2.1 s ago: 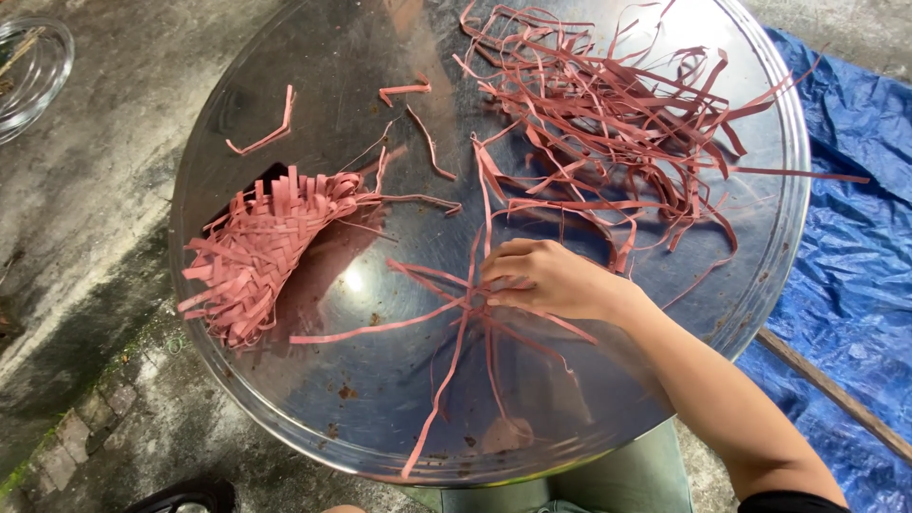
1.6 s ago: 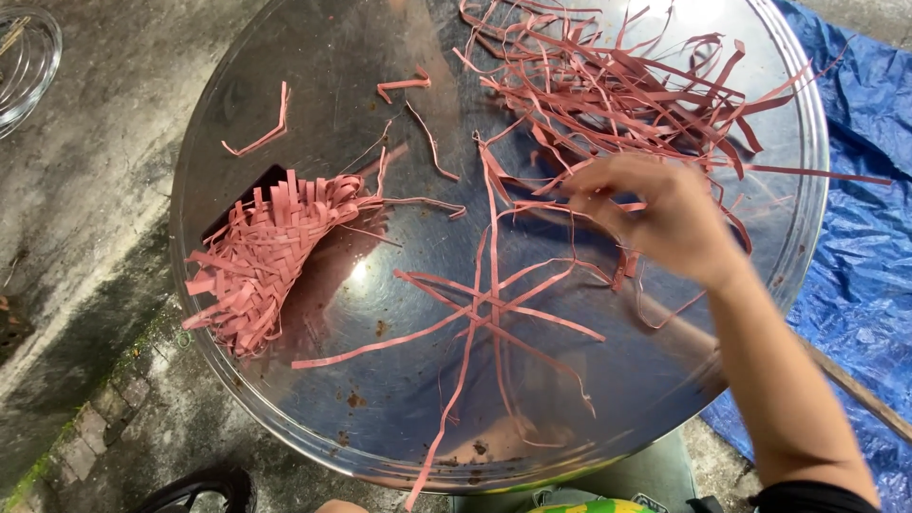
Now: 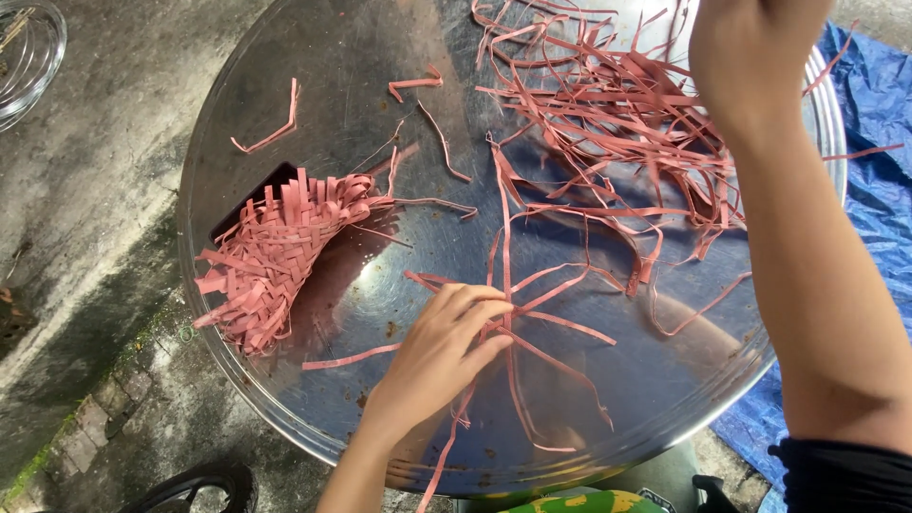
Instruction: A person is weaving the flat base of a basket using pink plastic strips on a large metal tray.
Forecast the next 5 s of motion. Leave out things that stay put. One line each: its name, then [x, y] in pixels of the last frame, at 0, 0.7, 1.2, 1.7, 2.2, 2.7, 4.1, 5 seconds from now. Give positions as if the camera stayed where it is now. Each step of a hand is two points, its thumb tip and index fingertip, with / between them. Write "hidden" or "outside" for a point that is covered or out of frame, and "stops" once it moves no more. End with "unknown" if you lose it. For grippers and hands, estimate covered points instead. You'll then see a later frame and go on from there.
long pink plastic strip: hidden [531, 240] [531, 227] [526, 228] [529, 215] [499, 279] [508, 273] [500, 275]
left hand: [506, 337]/[509, 312] [501, 326]/[491, 282] [492, 321]/[479, 259] [493, 316]/[496, 300] [493, 316]/[498, 305] [490, 309]/[478, 279] [492, 308]/[483, 302] [495, 303]/[483, 294]

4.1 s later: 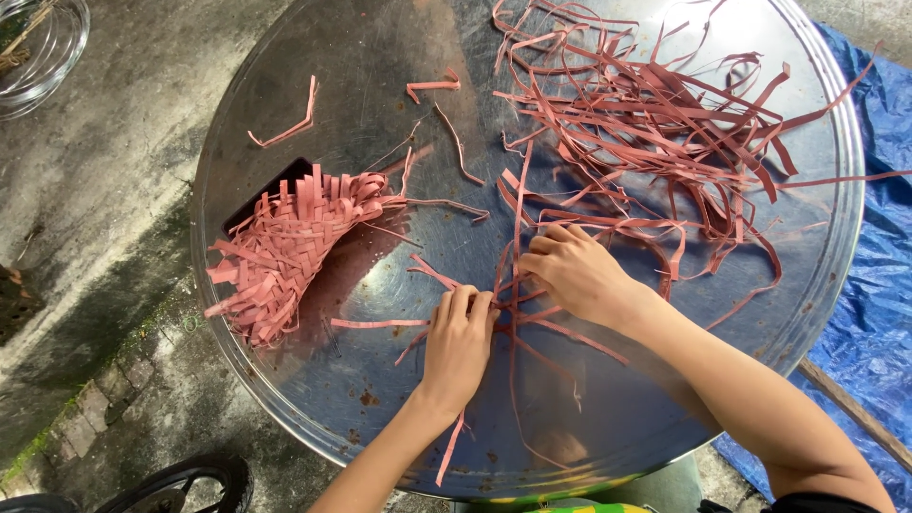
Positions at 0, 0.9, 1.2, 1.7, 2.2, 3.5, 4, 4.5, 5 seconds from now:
pile of loose pink strips: [656, 125] [656, 125] [656, 125] [656, 125] [656, 125] [656, 125] [656, 125] [653, 102] [692, 86]
left hand: [498, 313]/[489, 306] [501, 308]/[490, 298] [501, 307]/[489, 293] [503, 309]/[486, 292] [505, 310]/[491, 296] [510, 343]/[504, 299] [507, 344]/[500, 296] [498, 341]/[493, 290] [506, 342]/[500, 292]
right hand: [532, 279]/[529, 276] [525, 294]/[513, 278] [532, 322]/[517, 273] [531, 324]/[519, 284] [529, 321]/[521, 291] [539, 296]/[502, 280] [582, 200]/[568, 155] [610, 172]/[594, 146] [661, 144]/[651, 102]

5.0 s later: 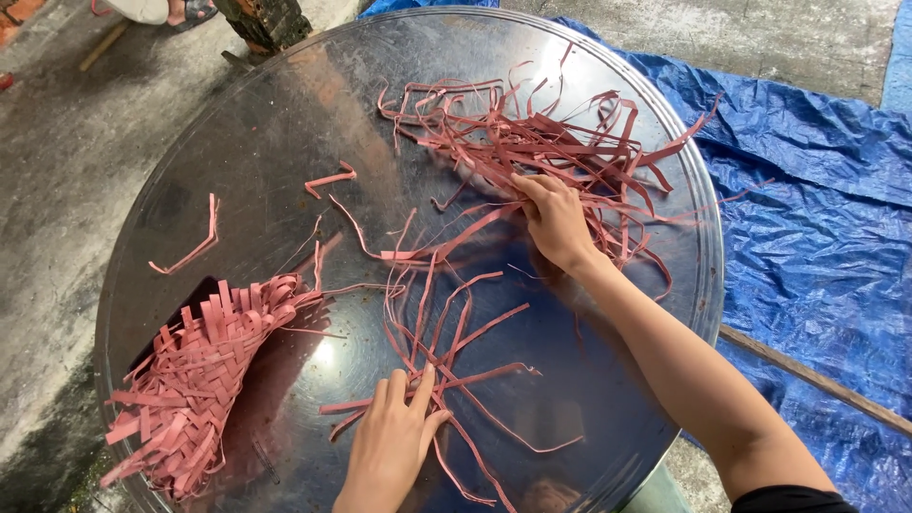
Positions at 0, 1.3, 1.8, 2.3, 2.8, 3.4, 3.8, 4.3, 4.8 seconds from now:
pile of loose pink strips: [539, 157] [535, 158] [527, 170] [522, 174] [519, 172] [535, 169] stops
wide pink plastic strip: hidden [495, 172] [473, 176] [462, 191] [477, 223] [499, 249] stops
left hand: [446, 417]/[429, 369] [435, 407]/[430, 366] [426, 404]/[425, 365] [398, 417]/[423, 365] [397, 420]/[422, 365] [412, 413]/[423, 367] [430, 407]/[427, 374] [427, 406]/[422, 379] [412, 411]/[427, 371]
right hand: [530, 205]/[510, 175] [523, 159]/[518, 161] [511, 165]/[506, 163] [512, 170]/[489, 170] [519, 151]/[505, 147] [465, 242]/[440, 226] [428, 327]/[398, 317] [429, 325]/[418, 320] [434, 344]/[415, 323]

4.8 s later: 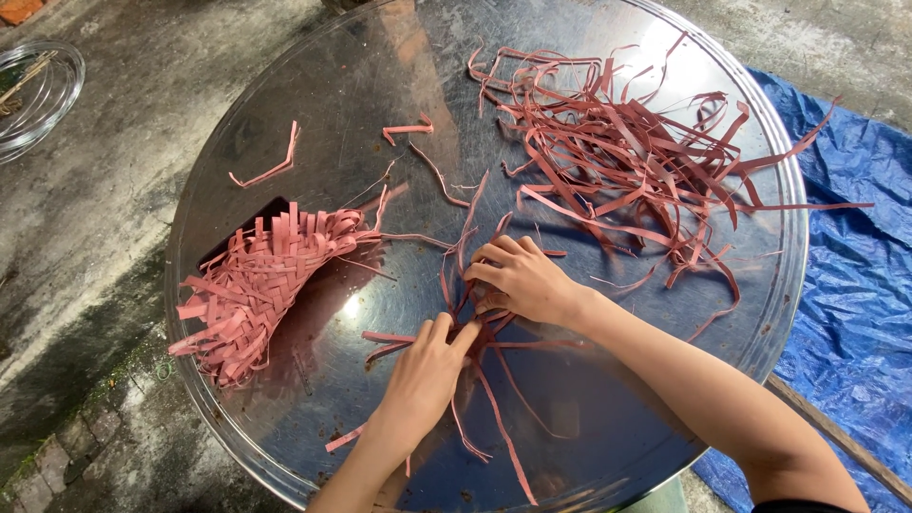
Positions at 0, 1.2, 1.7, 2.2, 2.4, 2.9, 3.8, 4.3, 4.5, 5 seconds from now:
long pink plastic strip: hidden hidden [625, 128] [629, 102] [655, 96] [501, 246] [475, 238] [472, 271] [498, 240] [510, 231]
left hand: [448, 360]/[471, 327] [433, 365]/[484, 327] [431, 361]/[479, 324] [431, 362]/[479, 324] [432, 365]/[480, 326] [436, 357]/[484, 321] [442, 356]/[479, 315] [460, 354]/[462, 293] [460, 354]/[468, 308] [461, 353]/[467, 306]
right hand: [482, 304]/[469, 279] [481, 294]/[469, 244] [616, 154]/[615, 150] [617, 120]/[615, 118] [640, 102]/[633, 103] [493, 245]/[509, 252] [478, 247]/[475, 261] [479, 275]/[477, 288] [501, 253]/[498, 264] [507, 238]/[515, 245]

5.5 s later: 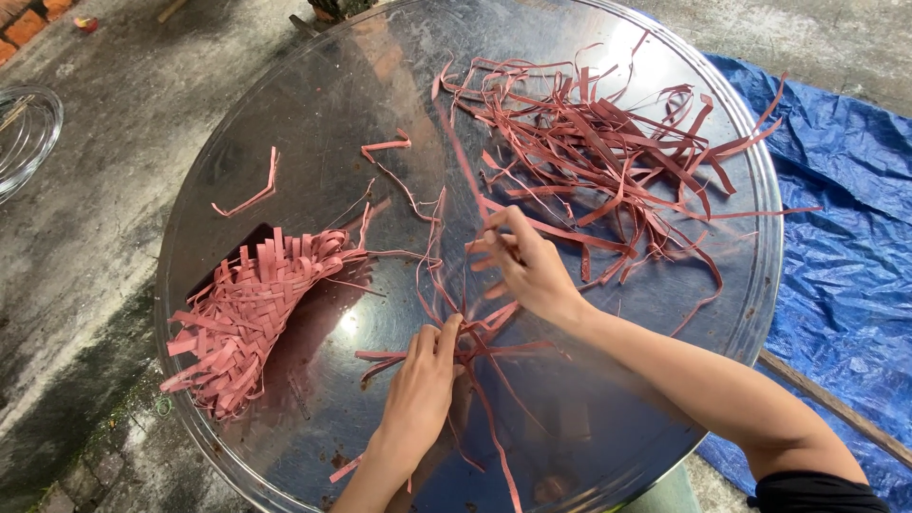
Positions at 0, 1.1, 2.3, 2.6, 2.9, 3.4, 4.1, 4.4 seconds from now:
long pink plastic strip: [484, 217] [476, 289] [484, 305] [474, 309] [472, 310] [476, 308] hidden hidden
left hand: [454, 367]/[456, 319] [447, 366]/[455, 314] [456, 368]/[444, 314] [457, 368]/[444, 319] [454, 368]/[447, 331] [450, 365]/[446, 340] [454, 366]/[442, 321] [458, 367]/[444, 320]
right hand: [488, 237]/[487, 238] [494, 277]/[491, 299] [503, 300]/[501, 310] [476, 332]/[475, 313] [479, 349]/[474, 332] [490, 354]/[500, 359] [499, 350]/[508, 356] [496, 339]/[503, 350]

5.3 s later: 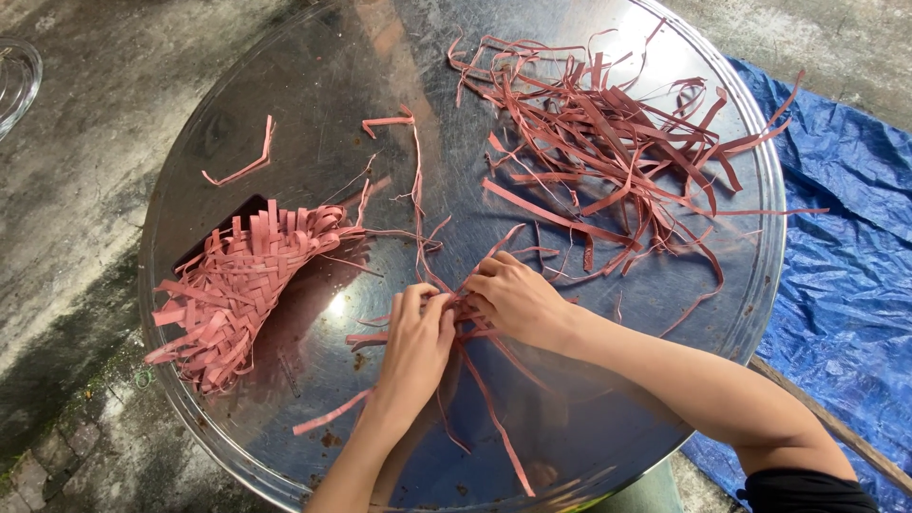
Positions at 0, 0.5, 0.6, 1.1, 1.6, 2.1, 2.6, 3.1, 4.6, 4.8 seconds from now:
left hand: [450, 316]/[449, 301] [447, 299]/[447, 292] [446, 299]/[445, 295] [443, 305]/[447, 298] [445, 306]/[449, 297] [448, 292]/[446, 286] [452, 292]/[453, 290] [444, 325]/[437, 294] [453, 332]/[444, 300] [452, 335]/[444, 301]
right hand: [474, 303]/[474, 294] [467, 295]/[458, 284] [465, 291]/[448, 273] [463, 278]/[444, 260] [453, 286]/[448, 283] [456, 290]/[455, 266] [476, 282]/[474, 275] [489, 321]/[477, 289] [486, 339]/[477, 301] [489, 326]/[481, 291]

